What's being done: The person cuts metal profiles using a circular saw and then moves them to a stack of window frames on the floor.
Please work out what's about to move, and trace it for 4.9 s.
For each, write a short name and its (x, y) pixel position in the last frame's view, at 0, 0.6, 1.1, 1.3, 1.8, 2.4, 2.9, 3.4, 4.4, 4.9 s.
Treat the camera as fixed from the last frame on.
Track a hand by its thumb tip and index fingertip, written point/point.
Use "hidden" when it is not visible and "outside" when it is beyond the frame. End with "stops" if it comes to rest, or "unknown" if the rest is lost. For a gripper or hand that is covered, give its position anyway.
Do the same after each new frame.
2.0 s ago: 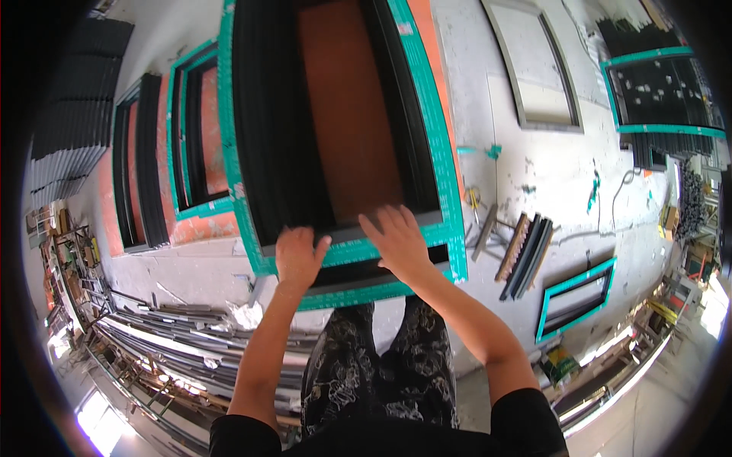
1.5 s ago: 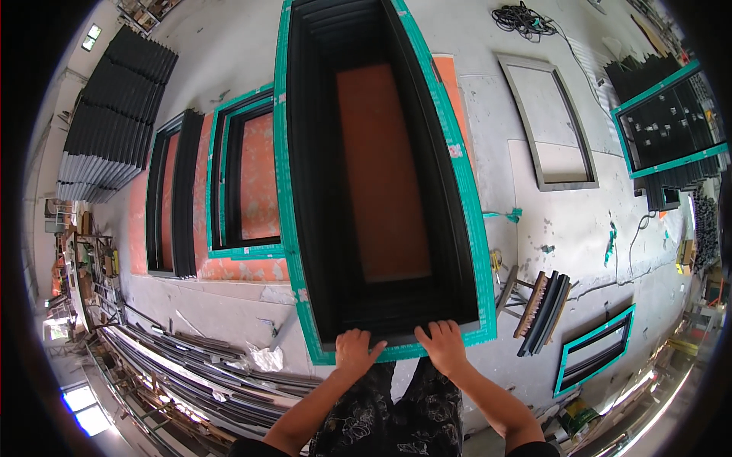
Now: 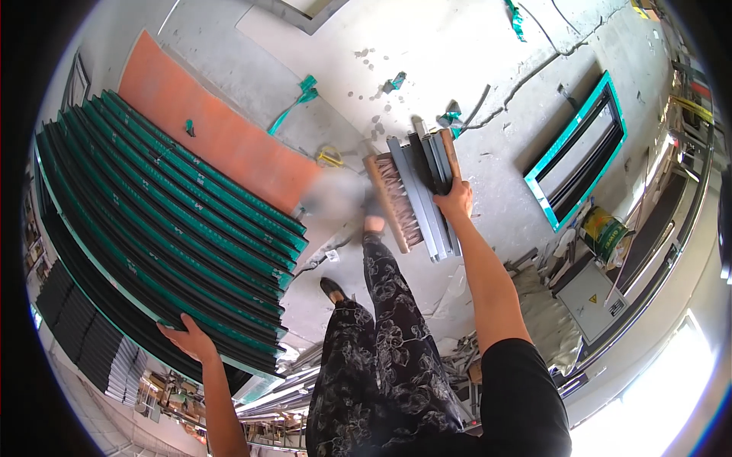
bunch of dark grey metal strips: (437, 183) (447, 200) (471, 270) (495, 245) outside hidden hidden hidden hidden hidden
left hand: (180, 314)/(156, 323) (185, 311)/(162, 319) (199, 317)/(173, 323) (223, 309)/(189, 315) (111, 198)/(122, 204) unknown
right hand: (436, 198)/(452, 184) (438, 214)/(456, 199) (448, 262)/(462, 254) (475, 244)/(478, 251) outside unknown

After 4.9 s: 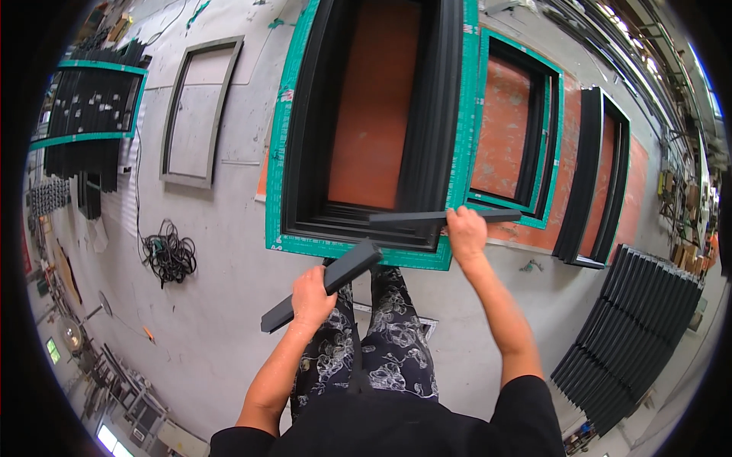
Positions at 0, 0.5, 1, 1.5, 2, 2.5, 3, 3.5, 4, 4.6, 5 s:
bunch of dark grey metal strips: (320, 287) (323, 273) (329, 253) (334, 248) (326, 254) (310, 255) (309, 252) (318, 202) (297, 229) (343, 262) (314, 263)
dark grey metal strip: (445, 217) (377, 232) (380, 237) (374, 246) (370, 250) (361, 249) (363, 248) (356, 177) (377, 172) stops
dark grey metal strip: hidden hidden hidden hidden hidden hidden hidden hidden (315, 212) (419, 213) (381, 245)
window frame with green film: (377, 103) (377, 103) (377, 103) (377, 103) (377, 103) (377, 103) (376, 135) (373, 102) stops
left hand: (331, 290)/(321, 271) (331, 278)/(328, 257) (335, 262)/(336, 239) (332, 252)/(334, 235) (328, 260)/(332, 241) (328, 253)/(329, 244) (325, 245)/(325, 242) (310, 214)/(317, 182) (311, 217)/(324, 212) (347, 278)/(342, 256) (317, 261)/(320, 244)
right hand: (452, 219)/(453, 216) (370, 237)/(370, 220) (380, 239)/(377, 229) (379, 246)/(377, 241) (415, 249)/(413, 241) (417, 259)/(416, 246) (419, 270)/(409, 235) (419, 204)/(413, 170) (331, 259)/(334, 255) (379, 244)/(372, 229) (391, 261)/(391, 250)

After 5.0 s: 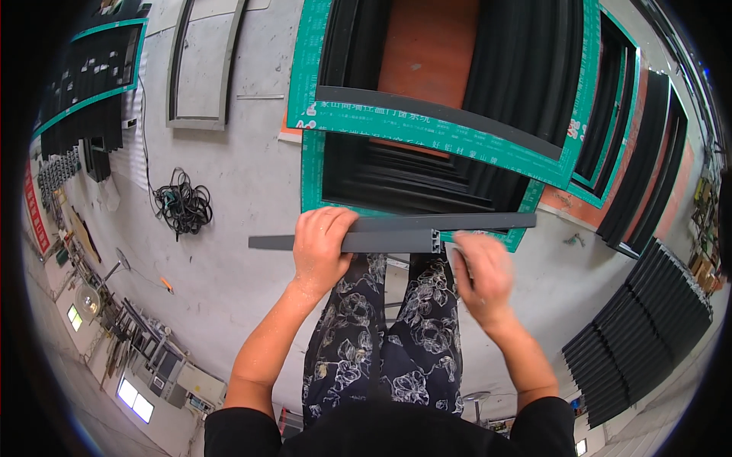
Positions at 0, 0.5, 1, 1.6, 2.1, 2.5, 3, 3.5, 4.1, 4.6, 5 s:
bunch of dark grey metal strips: (343, 241) (353, 227) (345, 220) (347, 218) (332, 219) (327, 220) (324, 219) (333, 149) (294, 158) (197, 194) (379, 240)
dark grey metal strip: (440, 222) (424, 220) (412, 210) (426, 211) (410, 212) (402, 207) (397, 206) (413, 138) (430, 130) stops
dark grey metal strip: hidden hidden hidden hidden hidden hidden hidden hidden hidden (412, 243) (464, 196)
window frame with green film: (440, 86) (440, 86) (440, 86) (440, 86) (440, 86) (440, 86) (440, 86) (435, 53) (446, 63) stops
left hand: (347, 236)/(353, 216) (368, 223)/(378, 200) (357, 219)/(368, 190) (354, 224)/(366, 191) (350, 216)/(362, 190) (351, 217)/(359, 190) (350, 214)/(358, 193) (354, 153)/(373, 121) (302, 148)/(310, 146) (139, 186)/(161, 172) (387, 241)/(380, 210)
right hand: (456, 252)/(460, 238) (448, 237)/(452, 213) (440, 223)/(440, 208) (431, 221)/(433, 208) (449, 223)/(450, 215) (451, 228)/(452, 211) (453, 244)/(450, 207) (480, 189)/(475, 144) (354, 249)/(371, 204) (456, 270)/(460, 249) (454, 225)/(461, 207)

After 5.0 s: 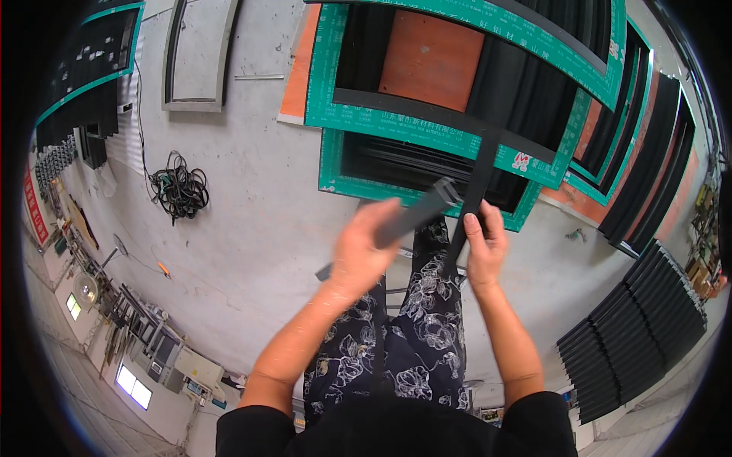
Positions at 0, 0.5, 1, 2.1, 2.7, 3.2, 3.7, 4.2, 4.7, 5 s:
bunch of dark grey metal strips: (387, 231) (369, 231) (358, 236) (368, 193) (366, 189) (347, 195) (342, 197) (345, 190) (343, 191) (333, 187)
dark grey metal strip: (477, 189) (472, 201) (450, 221) (431, 187) (427, 181) (415, 184) (409, 183) stops
left hand: (396, 232)/(389, 199) (379, 237)/(400, 204) (369, 246)/(391, 220) (370, 194)/(385, 167) (364, 191)/(378, 166) (355, 203)/(373, 165) (364, 188)/(375, 160) (372, 186)/(379, 166) (368, 200)/(378, 167) (356, 198)/(368, 169)
right hand: (466, 217)/(473, 199) (479, 231)/(491, 212) (465, 228)/(459, 209) (454, 197)/(455, 181) (449, 193)/(450, 177) (440, 190)/(438, 185) (446, 195)/(452, 190) (454, 202)/(459, 188) (439, 206)/(437, 183) (439, 204)/(436, 179)

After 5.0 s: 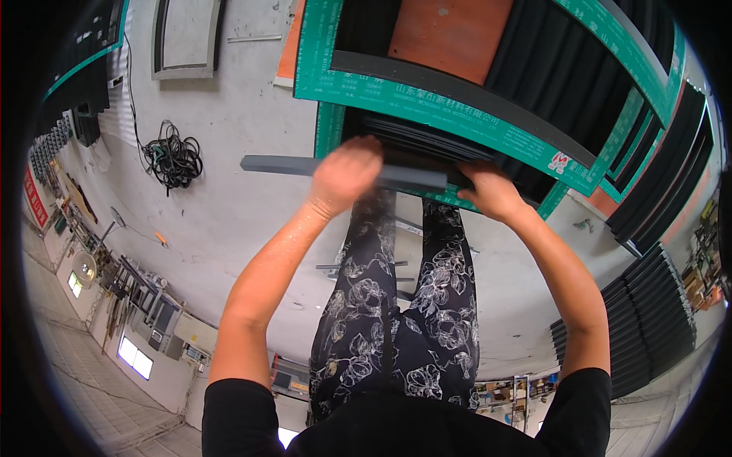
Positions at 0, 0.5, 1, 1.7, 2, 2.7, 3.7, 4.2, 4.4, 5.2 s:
bunch of dark grey metal strips: (343, 170) (322, 151) (339, 154) (332, 154) (327, 156) (332, 156) (329, 164) (323, 171) (325, 171) (327, 180)
dark grey metal strip: (429, 166) (453, 168) (464, 170) (463, 172) (453, 171) (455, 172) (451, 168) (464, 179) (455, 239) (542, 275)
left hand: (369, 182)/(386, 151) (347, 140)/(332, 135) (365, 138)/(355, 133) (353, 135)/(344, 134) (349, 137)/(340, 137) (356, 139)/(350, 135) (353, 138)/(345, 133) (345, 140)/(339, 134) (345, 140)/(338, 136) (346, 148)/(335, 147)
right hand: (462, 193)/(461, 164) (360, 167)/(372, 147) (369, 164)/(385, 145) (363, 165)/(376, 147) (360, 157)/(374, 148) (384, 144)/(404, 151) (420, 166)/(442, 160) (435, 167)/(454, 168) (430, 248)/(451, 211) (555, 251)/(550, 251)

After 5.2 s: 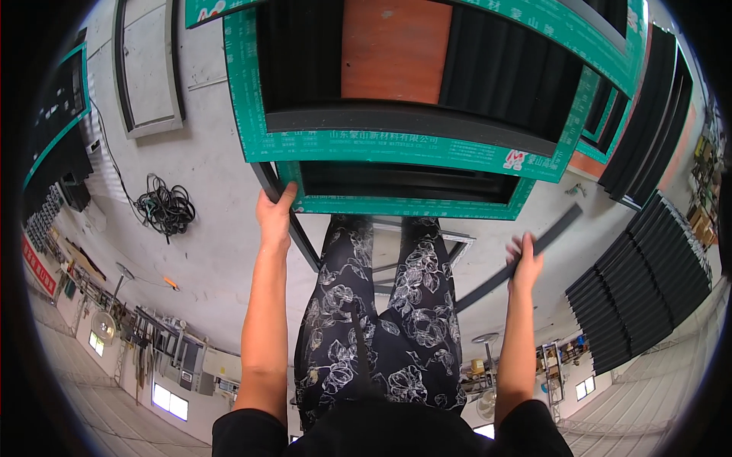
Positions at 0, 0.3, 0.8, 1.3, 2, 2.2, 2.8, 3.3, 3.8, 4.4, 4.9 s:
bunch of dark grey metal strips: (285, 215) (282, 214) (261, 168) (299, 255) (312, 201) (313, 187) (312, 186) (301, 185) (294, 195) (301, 199) (305, 260)
dark grey metal strip: (520, 260) (511, 236) (521, 195) (458, 251) (394, 174) (397, 174) (401, 173) (392, 173) (371, 172) (379, 169) (415, 174)
window frame with green film: (412, 74) (421, 78) (408, 35) (398, 55) stops
left hand: (294, 183)/(287, 182) (293, 184)/(286, 183) (270, 128)/(266, 129) (307, 250)/(311, 230) (325, 192)/(332, 165) (322, 189)/(326, 165) (321, 181)/(328, 160) (310, 183)/(316, 161) (317, 187)/(324, 162) (326, 187)/(331, 165) (315, 272)/(297, 264)
right hand: (529, 234)/(527, 234) (524, 197)/(519, 202) (527, 152)/(520, 159) (439, 254)/(450, 230) (363, 172)/(361, 161) (367, 186)/(372, 170) (423, 175)/(429, 158) (416, 175)/(416, 161) (416, 194)/(413, 162) (430, 194)/(426, 161) (425, 210)/(425, 187)

